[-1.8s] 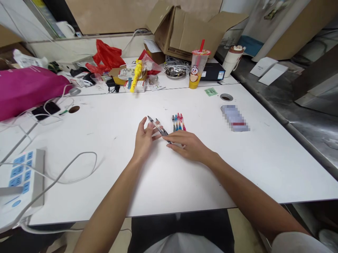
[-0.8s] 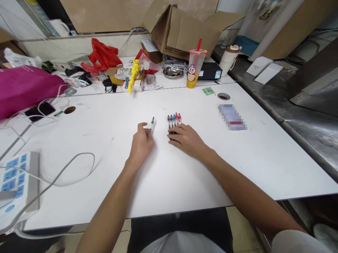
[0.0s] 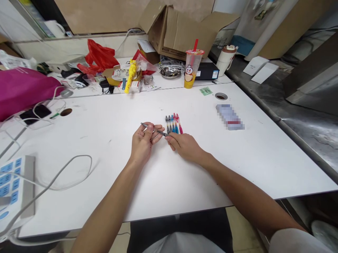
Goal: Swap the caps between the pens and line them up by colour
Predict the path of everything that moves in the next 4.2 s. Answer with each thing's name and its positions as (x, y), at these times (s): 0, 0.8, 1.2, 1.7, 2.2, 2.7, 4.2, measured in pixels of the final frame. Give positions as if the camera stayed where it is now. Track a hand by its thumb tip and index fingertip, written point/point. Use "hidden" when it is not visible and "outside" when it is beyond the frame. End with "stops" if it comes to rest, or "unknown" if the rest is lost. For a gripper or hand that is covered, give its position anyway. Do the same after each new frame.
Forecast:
black gel pen: (155, 130) (158, 130) (158, 130) (158, 130) (157, 131) (153, 129) (150, 126)
left hand: (154, 123)/(153, 127) (152, 122)/(152, 127) (152, 123)/(152, 127) (151, 123)/(152, 128) (147, 123)/(150, 129) (140, 124)/(144, 129) (138, 120)/(141, 124)
right hand: (166, 137)/(172, 147) (169, 134)/(168, 135) (170, 134)/(171, 124) (169, 133)/(168, 130) (168, 135)/(167, 128) (174, 129)/(173, 126) (176, 127)/(176, 131)

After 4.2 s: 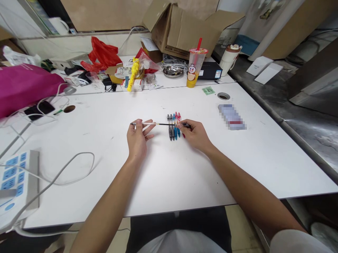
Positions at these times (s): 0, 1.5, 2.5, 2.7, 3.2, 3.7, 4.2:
black gel pen: (152, 124) (157, 127) (159, 129) (159, 129) (157, 129) (156, 129) (157, 134)
left hand: (140, 118)/(143, 122) (151, 121)/(151, 125) (154, 121)/(153, 126) (155, 122)/(155, 126) (155, 122)/(154, 125) (155, 122)/(152, 127) (154, 122)/(149, 118)
right hand: (177, 125)/(177, 129) (173, 132)/(168, 127) (171, 132)/(172, 137) (170, 133)/(172, 139) (168, 135)/(168, 139) (168, 136)/(170, 143) (182, 119)/(180, 126)

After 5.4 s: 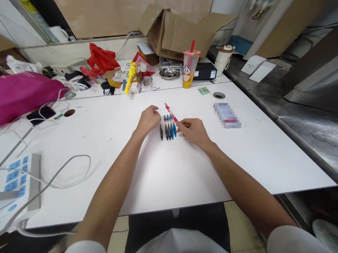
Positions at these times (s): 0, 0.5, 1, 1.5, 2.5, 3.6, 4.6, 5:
pink gel pen: (173, 117) (157, 127) (159, 126) (157, 123) (144, 123) (145, 123) (155, 128) (150, 125)
left hand: (161, 116)/(159, 111) (157, 122)/(156, 124) (155, 123)/(154, 125) (154, 123)/(154, 126) (142, 121)/(142, 126) (138, 120)/(139, 124) (151, 122)/(150, 126) (145, 121)/(146, 125)
right hand: (177, 124)/(178, 130) (166, 133)/(172, 143) (170, 128)/(171, 127) (169, 129)/(169, 127) (182, 120)/(185, 120) (176, 122)/(177, 126) (170, 128)/(171, 130) (173, 128)/(171, 125)

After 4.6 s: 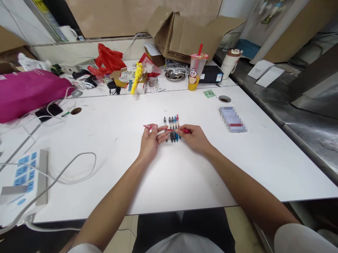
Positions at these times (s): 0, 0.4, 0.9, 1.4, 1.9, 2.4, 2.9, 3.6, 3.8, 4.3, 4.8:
pink gel pen: (163, 129) (159, 127) (163, 129) (164, 129) (165, 127) (166, 126) (164, 127) (160, 131) (162, 134) (183, 125) (179, 121)
left hand: (158, 123)/(156, 127) (152, 122)/(152, 126) (157, 123)/(156, 128) (164, 126)/(163, 128) (161, 124)/(160, 127) (161, 125)/(159, 127) (161, 125)/(159, 127) (158, 124)/(152, 117) (161, 125)/(155, 117) (156, 126)/(158, 124) (157, 127)/(159, 127)
right hand: (176, 130)/(176, 131) (179, 129)/(177, 127) (175, 132)/(173, 130) (176, 131)/(175, 133) (177, 131)/(177, 131) (177, 130)/(178, 137) (176, 131)/(178, 140) (182, 126)/(180, 134) (172, 141)/(177, 146) (186, 131)/(193, 140) (182, 139)/(177, 126)

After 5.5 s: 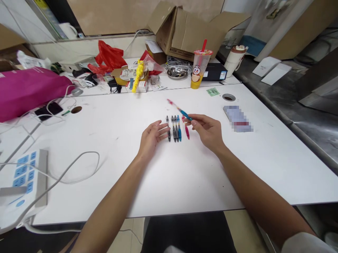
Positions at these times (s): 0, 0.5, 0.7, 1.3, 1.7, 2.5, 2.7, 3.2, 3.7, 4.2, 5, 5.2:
pink pen with blue grip: (180, 110) (166, 131) (165, 130) (167, 130) (163, 128) (162, 129) (160, 128) (159, 127) (159, 128) (163, 129) (166, 129) (167, 129)
left hand: (158, 122)/(162, 123) (162, 122)/(162, 128) (160, 121)/(162, 126) (160, 123)/(162, 127) (152, 121)/(155, 126) (154, 121)/(157, 127) (151, 120)/(154, 125) (150, 120)/(153, 124) (150, 120)/(154, 125) (155, 121)/(157, 126) (162, 122)/(161, 127) (161, 123)/(159, 126)
right hand: (192, 122)/(188, 117) (177, 134)/(175, 140) (179, 132)/(176, 131) (177, 133)/(177, 125) (181, 129)/(181, 127) (179, 131)/(179, 131) (181, 129)/(180, 131) (181, 128)/(182, 130) (183, 128)/(181, 128) (180, 132)/(178, 130) (179, 132)/(178, 132) (179, 133)/(179, 133)

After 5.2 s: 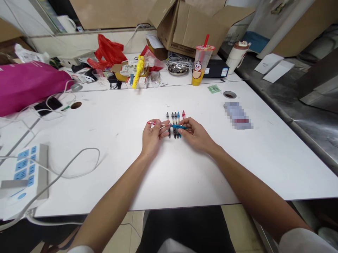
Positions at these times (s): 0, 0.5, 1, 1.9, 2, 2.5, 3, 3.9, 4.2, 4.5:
pink pen with blue grip: (167, 125) (167, 126) (166, 125) (164, 130) (165, 128) (183, 123) stops
blue gel pen: (179, 124) (179, 124) (179, 124) (179, 124) (179, 124) (179, 124) (180, 125) (179, 116) (167, 124) (169, 126)
left hand: (161, 119)/(159, 122) (164, 120)/(162, 124) (162, 120)/(160, 124) (163, 120)/(157, 113) (165, 121)/(156, 112) (162, 123)/(163, 121) (162, 124)/(164, 123) (161, 119)/(164, 121) (162, 118)/(162, 120) (164, 120)/(162, 123)
right hand: (179, 129)/(179, 129) (178, 128)/(178, 131) (177, 129)/(179, 131) (172, 141)/(178, 145) (172, 141)/(180, 147) (183, 131)/(193, 139) (181, 136)/(177, 125) (187, 122)/(181, 119) (182, 126)/(176, 129) (176, 131)/(177, 140)

